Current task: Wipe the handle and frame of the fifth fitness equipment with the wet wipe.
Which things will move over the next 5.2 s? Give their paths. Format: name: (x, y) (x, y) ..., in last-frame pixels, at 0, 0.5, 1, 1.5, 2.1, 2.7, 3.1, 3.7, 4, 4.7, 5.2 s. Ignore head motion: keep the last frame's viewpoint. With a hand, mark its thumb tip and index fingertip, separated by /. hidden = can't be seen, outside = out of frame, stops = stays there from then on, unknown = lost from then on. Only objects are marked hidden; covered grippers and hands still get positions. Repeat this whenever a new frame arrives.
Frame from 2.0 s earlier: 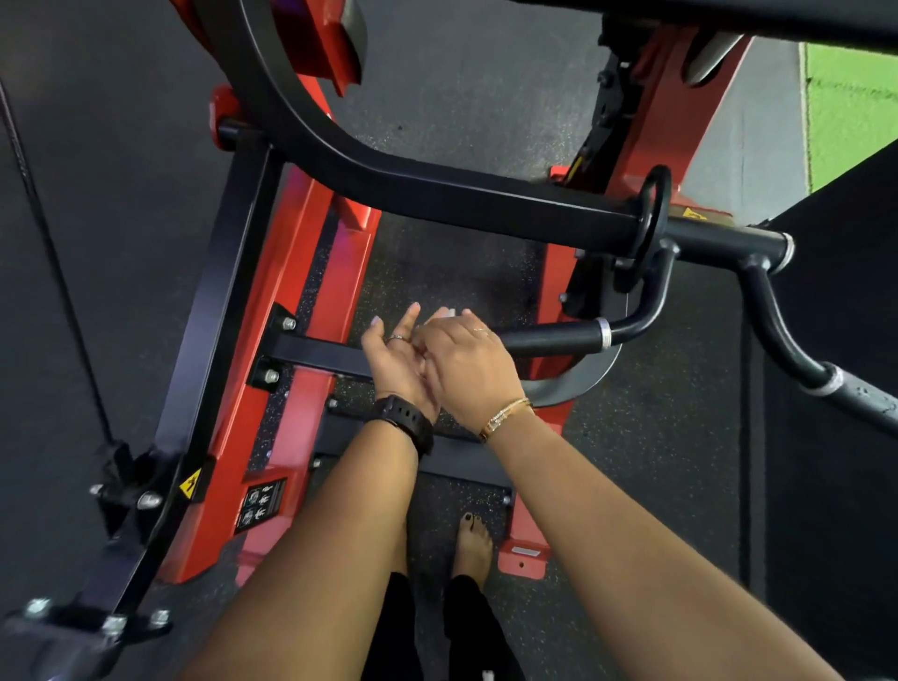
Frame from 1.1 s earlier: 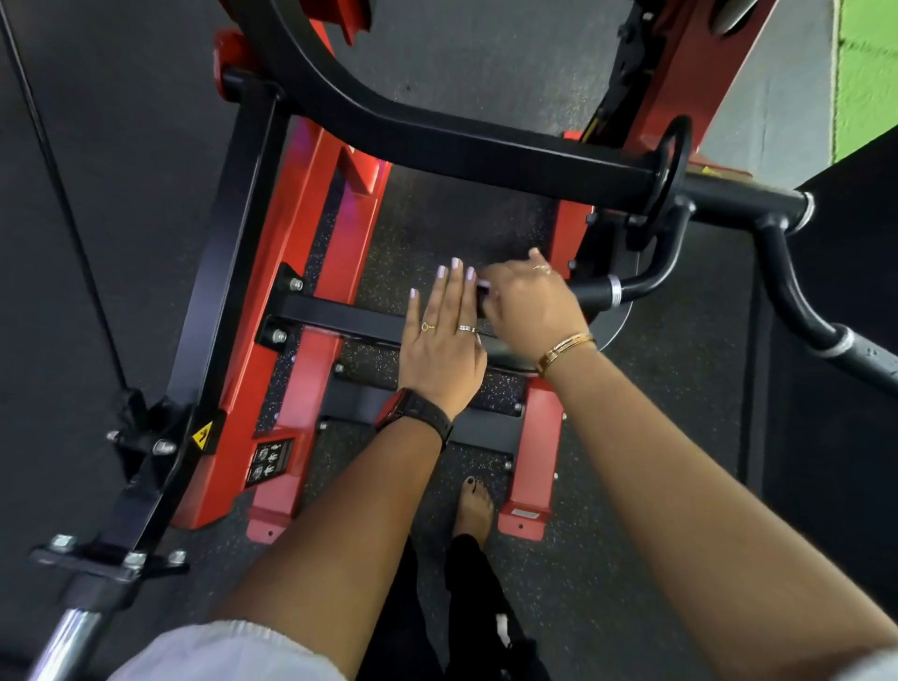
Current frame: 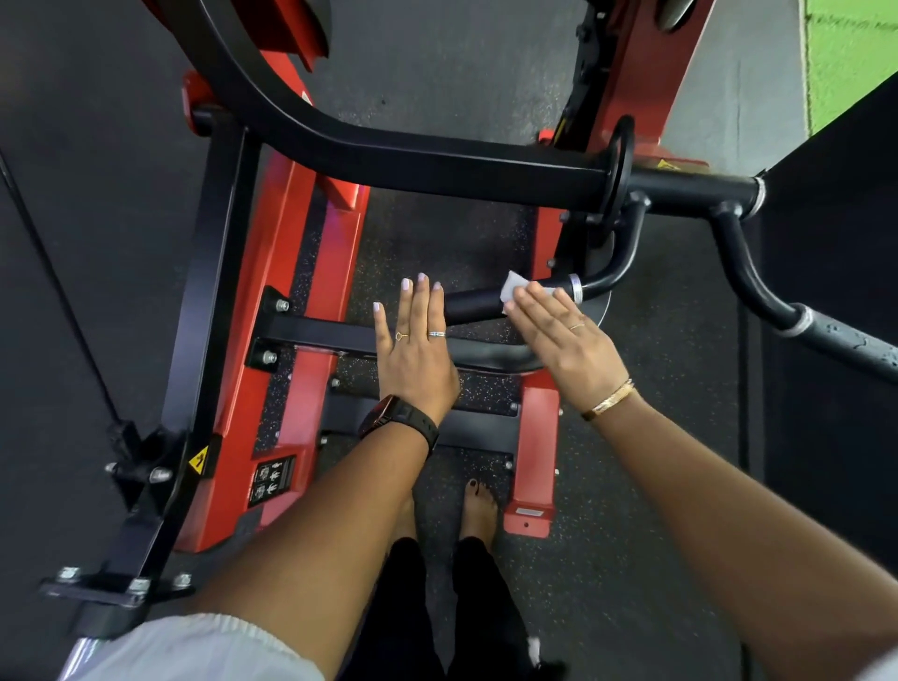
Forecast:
white wet wipe: (515, 288) (467, 348) (579, 298) (536, 290) (486, 281) (556, 266) (586, 272) (638, 322) (803, 350) (892, 335) outside
left hand: (433, 353)/(427, 278) (436, 346)/(426, 278) (437, 357)/(448, 281) (445, 351)/(446, 282) (439, 359)/(448, 285) (453, 365)/(450, 283) (532, 334)/(529, 267) (613, 351)/(641, 292) (730, 358)/(790, 304) (757, 341)/(804, 292) (763, 342)/(800, 299)
right hand: (551, 314)/(516, 294) (473, 357)/(473, 343) (573, 317)/(599, 284) (502, 273)/(500, 275) (506, 329)/(485, 291) (570, 316)/(558, 268) (564, 333)/(585, 275) (638, 353)/(651, 313) (788, 358)/(818, 339) (871, 376)/(882, 332) (884, 393)/outside

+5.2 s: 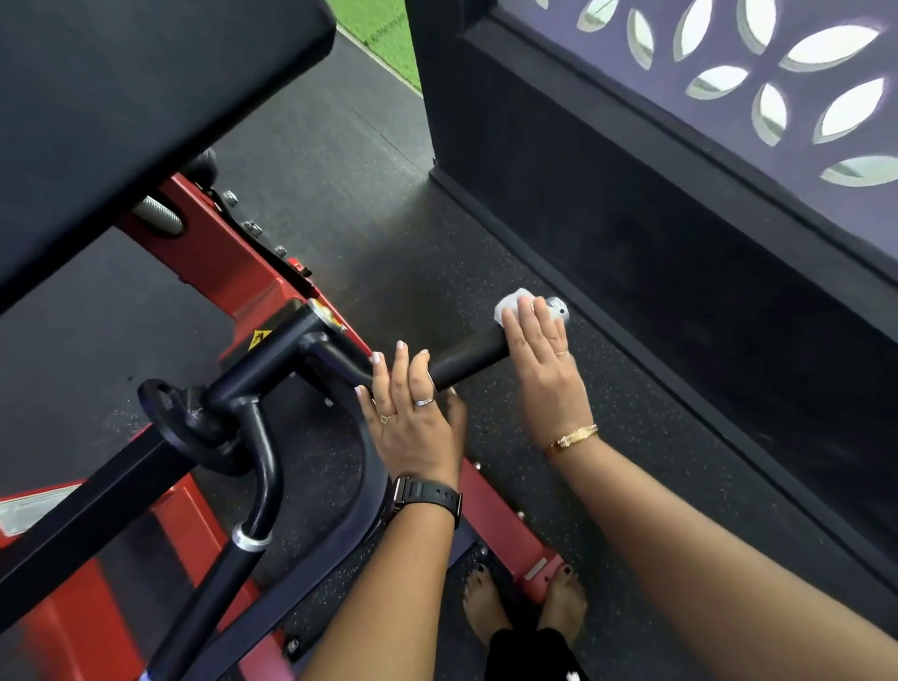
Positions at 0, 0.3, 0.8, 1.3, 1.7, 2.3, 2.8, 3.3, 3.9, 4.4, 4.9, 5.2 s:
white wet wipe: (514, 306) (460, 338) (448, 361) (481, 334) (535, 301) (543, 299) (485, 325) (459, 357) (456, 400) (538, 295) (535, 301) (473, 349)
left hand: (442, 392)/(417, 354) (433, 378)/(414, 352) (430, 383)/(413, 353) (423, 401)/(425, 343) (457, 398)/(463, 337) (453, 395)/(466, 337) (426, 414)/(418, 352) (420, 385)/(415, 349) (428, 386)/(417, 351) (416, 401)/(420, 351) (416, 397)/(418, 350) (420, 384)/(418, 350)
right hand: (539, 353)/(521, 305) (458, 382)/(452, 347) (472, 393)/(458, 358) (519, 368)/(493, 331) (554, 319)/(531, 293) (553, 315)/(541, 287) (498, 312)/(495, 329) (483, 388)/(467, 354) (500, 420)/(479, 382) (549, 333)/(546, 285) (535, 352)/(524, 302) (497, 386)/(475, 352)

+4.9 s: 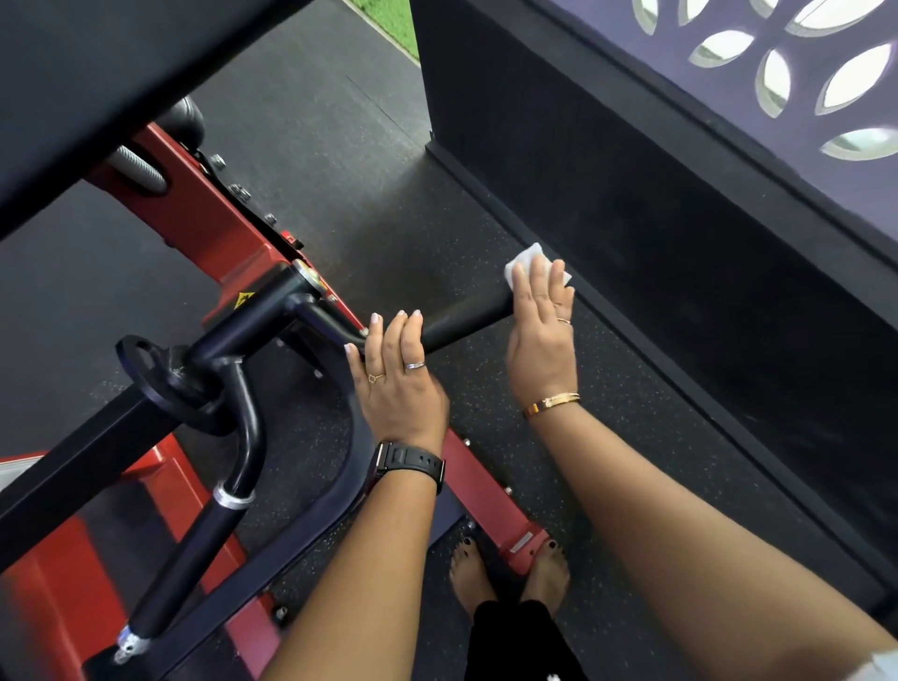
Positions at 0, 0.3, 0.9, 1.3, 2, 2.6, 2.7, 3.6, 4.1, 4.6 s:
white wet wipe: (528, 265) (464, 312) (448, 317) (438, 320) (391, 330) (451, 297) (453, 297) (523, 314) (495, 221) hidden
left hand: (405, 360)/(407, 312) (409, 347)/(408, 312) (414, 365)/(407, 312) (410, 365)/(389, 305) (395, 365)/(367, 328) (447, 370)/(427, 314) (457, 385)/(426, 310) (498, 339)/(490, 283) (432, 205)/(458, 198) unknown
right hand: (526, 317)/(517, 266) (486, 350)/(465, 315) (430, 310)/(436, 316) (459, 352)/(437, 327) (417, 366)/(404, 336) (464, 334)/(452, 303) (483, 311)/(467, 285) (513, 333)/(523, 343) (521, 242)/(493, 222) unknown

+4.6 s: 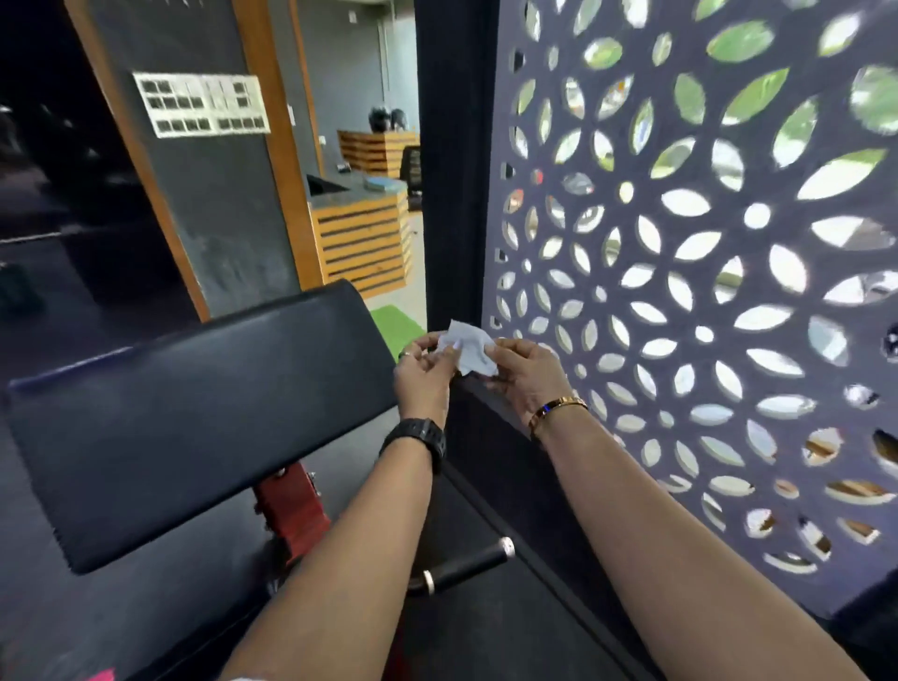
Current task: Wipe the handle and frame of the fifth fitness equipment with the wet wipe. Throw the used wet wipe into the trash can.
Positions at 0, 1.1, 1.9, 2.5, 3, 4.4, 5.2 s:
white wet wipe: (469, 350) (303, 212) hidden hidden hidden hidden hidden
left hand: (456, 339)/(446, 334) (271, 169)/(256, 168) unknown
right hand: (485, 346)/(482, 349) (299, 210)/(315, 214) outside unknown

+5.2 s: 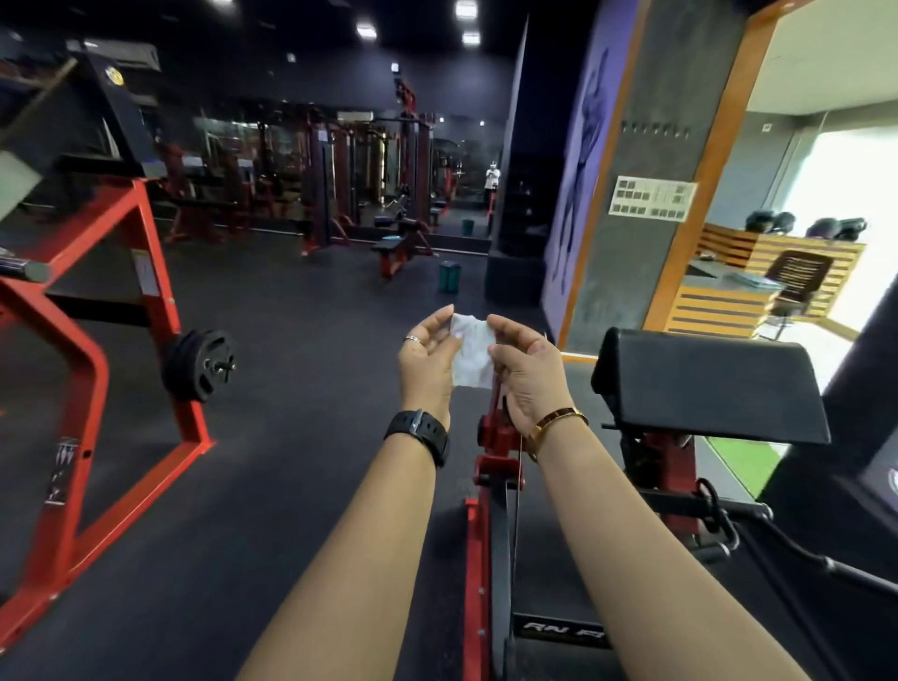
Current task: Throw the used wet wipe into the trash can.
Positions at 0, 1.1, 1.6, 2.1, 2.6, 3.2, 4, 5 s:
white wet wipe: (471, 351) (248, 286) (299, 247) (325, 233) (357, 223) (391, 210) (415, 200) (430, 191)
left hand: (463, 337)/(452, 316) (238, 278)/(237, 267) (292, 240)/(292, 231) (322, 228)/(322, 222) (354, 217)/(354, 213) (389, 208)/(390, 203) (413, 199)/(414, 193) (428, 191)/(429, 188)
right hand: (489, 355)/(486, 323) (266, 289)/(260, 265) (311, 242)/(314, 229) (331, 234)/(331, 225) (363, 221)/(363, 215) (396, 211)/(395, 206) (418, 199)/(418, 196) (432, 191)/(432, 188)

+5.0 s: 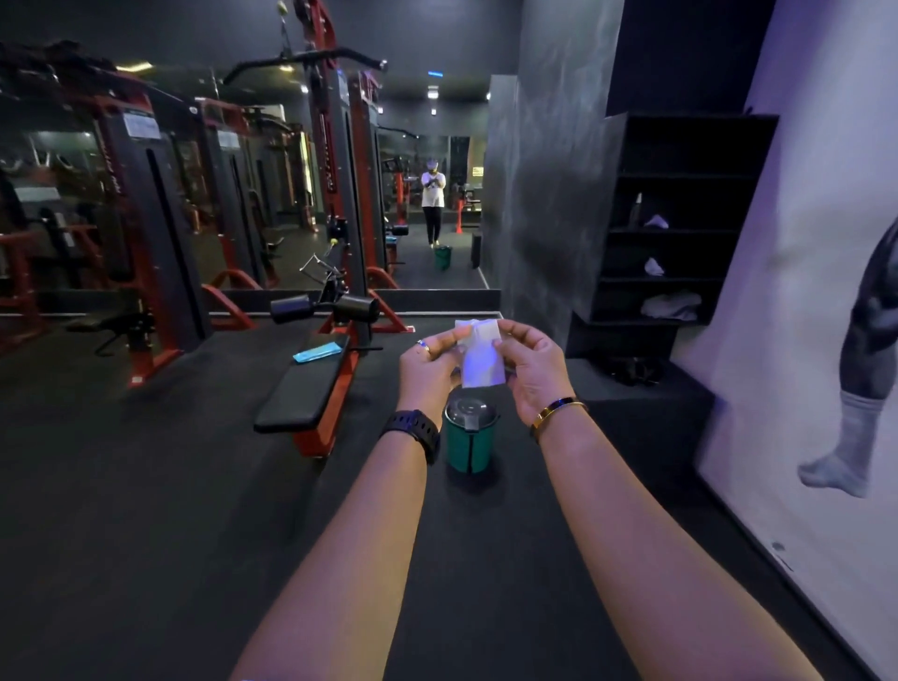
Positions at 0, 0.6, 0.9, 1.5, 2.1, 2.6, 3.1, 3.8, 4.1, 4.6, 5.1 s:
white wet wipe: (480, 352) (492, 271) (493, 265) (489, 246) (481, 240) (465, 236) (444, 229) (487, 218) (515, 219) (536, 226) (525, 230)
left hand: (464, 351)/(470, 332) (481, 273)/(487, 260) (484, 266)/(489, 255) (482, 248)/(487, 237) (476, 242)/(479, 233) (460, 238)/(462, 229) (439, 231)/(441, 224) (483, 219)/(485, 212) (510, 221)/(513, 215) (535, 226)/(537, 221) (527, 230)/(527, 224)
right hand: (494, 345)/(494, 328) (500, 266)/(499, 256) (499, 263)/(498, 255) (494, 246)/(493, 240) (485, 239)/(484, 234) (469, 236)/(467, 230) (447, 227)/(447, 226) (493, 216)/(492, 214) (519, 218)/(518, 217) (537, 224)/(539, 223) (526, 229)/(526, 227)

